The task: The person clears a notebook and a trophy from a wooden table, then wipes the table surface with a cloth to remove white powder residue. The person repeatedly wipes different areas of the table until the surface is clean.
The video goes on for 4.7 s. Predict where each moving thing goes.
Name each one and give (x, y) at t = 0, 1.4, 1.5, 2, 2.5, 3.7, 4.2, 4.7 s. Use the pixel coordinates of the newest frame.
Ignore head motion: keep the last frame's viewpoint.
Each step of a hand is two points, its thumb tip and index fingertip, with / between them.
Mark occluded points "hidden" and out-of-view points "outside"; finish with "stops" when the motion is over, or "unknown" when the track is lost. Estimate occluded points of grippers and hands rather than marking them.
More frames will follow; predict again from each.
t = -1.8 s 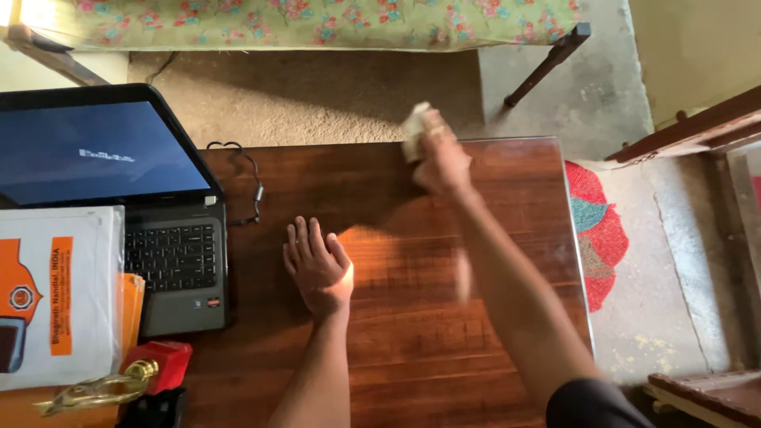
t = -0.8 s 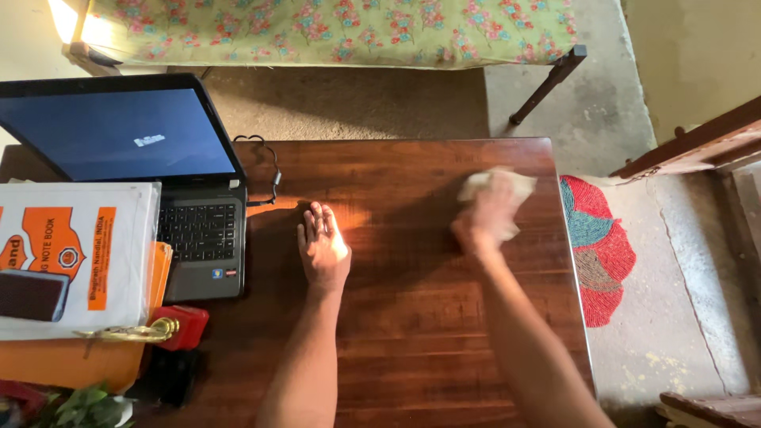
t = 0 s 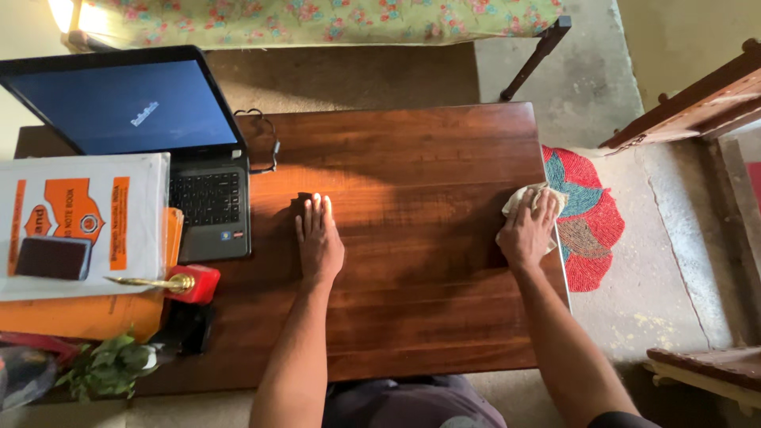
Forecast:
beige cleaning cloth: (533, 215) (316, 217) (309, 206) (342, 171) (431, 132) (529, 282) (406, 331) (404, 315)
left hand: (329, 229)/(323, 198) (280, 230)/(271, 204) (286, 224)/(269, 199) (316, 188)/(300, 165) (358, 182)/(330, 162) (387, 260)/(372, 228) (346, 288)/(347, 283) (351, 295)/(347, 276)
right hand: (512, 209)/(530, 187) (297, 240)/(286, 210) (289, 226)/(282, 198) (318, 174)/(322, 150) (411, 130)/(421, 111) (516, 272)/(540, 254) (385, 344)/(395, 313) (389, 331)/(393, 304)

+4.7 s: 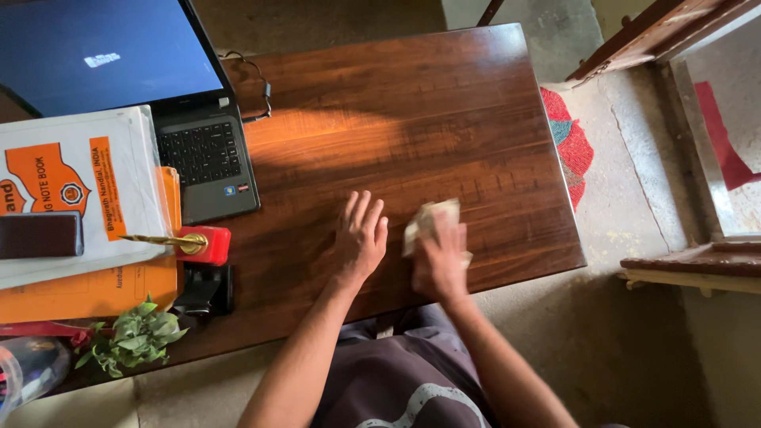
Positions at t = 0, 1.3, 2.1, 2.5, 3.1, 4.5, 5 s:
beige cleaning cloth: (436, 234) (520, 171) (508, 65) (407, 57) (302, 118) (299, 247) (303, 336)
left hand: (385, 219)/(377, 201) (411, 189)/(386, 164) (417, 176)/(391, 151) (414, 175)/(388, 152) (388, 182)/(363, 163) (310, 236)/(277, 219) (311, 323)/(276, 314)
right hand: (422, 253)/(424, 224) (499, 170)/(514, 144) (487, 60)/(503, 37) (387, 60)/(390, 36) (291, 142)/(269, 122) (372, 146)/(372, 119) (387, 167)/(381, 143)

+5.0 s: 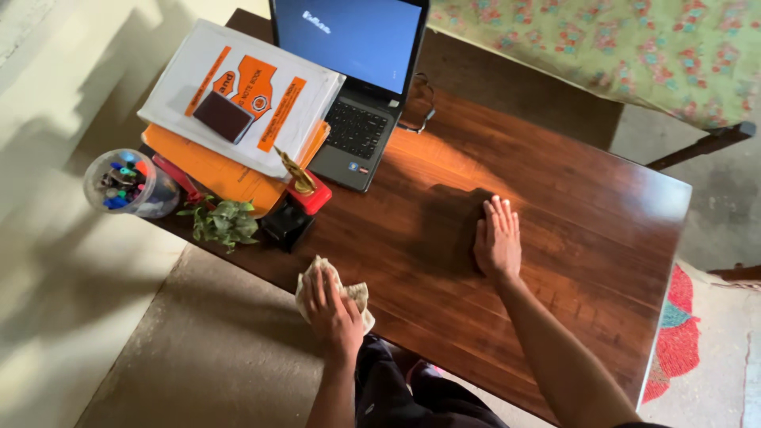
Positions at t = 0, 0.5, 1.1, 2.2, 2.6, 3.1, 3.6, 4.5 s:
beige cleaning cloth: (333, 297) (435, 311) (446, 277) (542, 199) (525, 224) (544, 195) (562, 177) (650, 150)
left hand: (344, 293)/(328, 267) (453, 310)/(440, 278) (402, 238)/(401, 221) (436, 180)/(442, 174) (524, 170)/(523, 150) (568, 165)/(546, 158) (525, 115)/(521, 114) (581, 190)/(581, 157)
right hand: (480, 221)/(489, 201) (494, 263)/(492, 247) (425, 296)/(424, 269) (587, 190)/(594, 188) (564, 181)/(556, 184) (569, 204)/(580, 173) (630, 173)/(631, 165) (660, 128)/(654, 131)

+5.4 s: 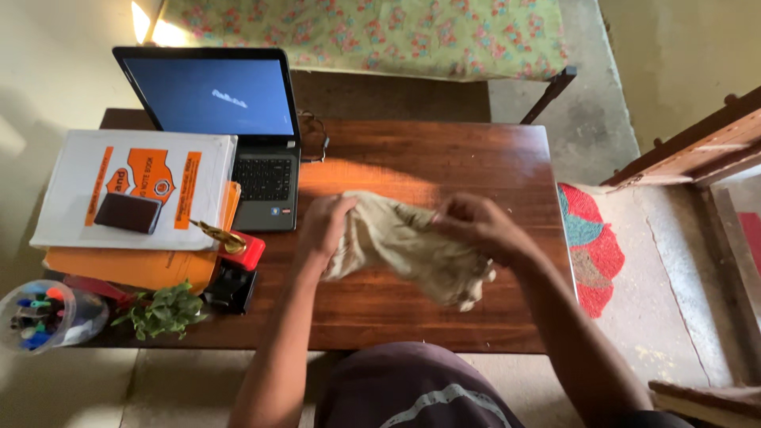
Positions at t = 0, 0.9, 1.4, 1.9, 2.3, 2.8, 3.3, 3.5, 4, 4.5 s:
beige cleaning cloth: (407, 246) (507, 244) (407, 253) (500, 197) (373, 208) (440, 129) (355, 155) (432, 136) (552, 186) (432, 225)
left hand: (350, 197)/(353, 218) (349, 257)/(346, 252) (355, 242)/(352, 235) (339, 243)/(338, 236) (327, 231)/(323, 218) (344, 204)/(346, 194) (342, 202)/(345, 191) (342, 201)/(345, 191) (341, 199)/(344, 191) (341, 206)/(344, 195)
right hand: (437, 220)/(440, 224) (499, 271)/(493, 241) (406, 288)/(398, 261) (482, 214)/(480, 189) (375, 238)/(365, 213) (415, 144)/(422, 124) (349, 177)/(342, 161) (413, 146)/(414, 130) (530, 181)/(550, 168) (406, 254)/(411, 222)

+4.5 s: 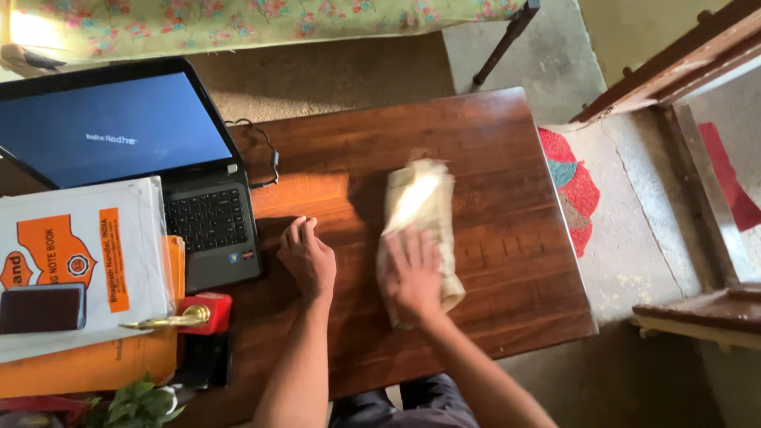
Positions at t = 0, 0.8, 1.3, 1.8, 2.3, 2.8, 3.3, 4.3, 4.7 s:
beige cleaning cloth: (420, 234) (538, 311) (476, 215) (536, 190) (389, 143) (309, 281) (437, 228) (476, 292) (378, 297)
left hand: (311, 233)/(313, 221) (327, 248)/(316, 230) (331, 245)/(319, 227) (337, 240)/(326, 222) (318, 241)/(315, 229) (292, 250)/(292, 241) (297, 281)/(299, 273) (316, 301)/(314, 287) (328, 308)/(311, 288)
right hand: (396, 271)/(396, 235) (513, 288)/(541, 276) (465, 241)/(467, 209) (517, 168)/(540, 152) (357, 151)/(358, 121) (288, 329)/(275, 291) (405, 244)/(412, 212) (438, 312)/(451, 284) (356, 342)/(353, 309)

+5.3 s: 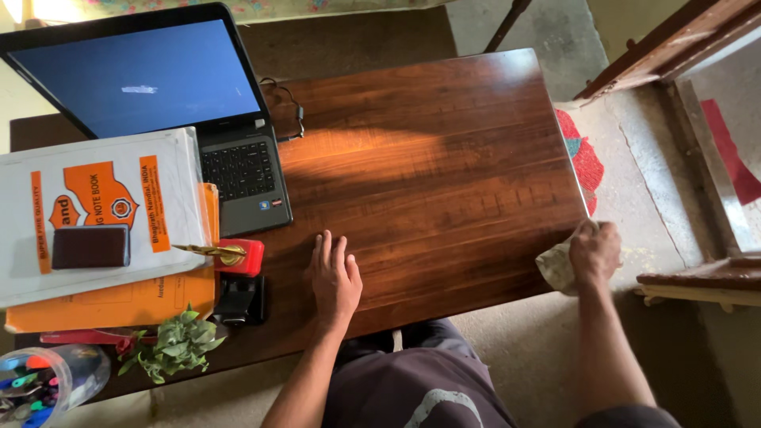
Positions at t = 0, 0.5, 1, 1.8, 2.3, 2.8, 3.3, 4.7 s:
beige cleaning cloth: (567, 262) (426, 217) (337, 243) (334, 141) (386, 98) (529, 105) (392, 235) (447, 274)
left hand: (350, 256)/(343, 239) (331, 261)/(330, 243) (333, 252)/(331, 237) (364, 219)/(365, 204) (380, 217)/(381, 202) (392, 222)/(396, 210) (392, 218)/(399, 207) (358, 233)/(363, 224)
right hand: (581, 224)/(590, 227) (461, 200)/(470, 187) (339, 268)/(322, 246) (333, 161)/(318, 144) (382, 115)/(375, 94) (519, 107)/(525, 91) (401, 249)/(392, 227) (458, 296)/(445, 271)

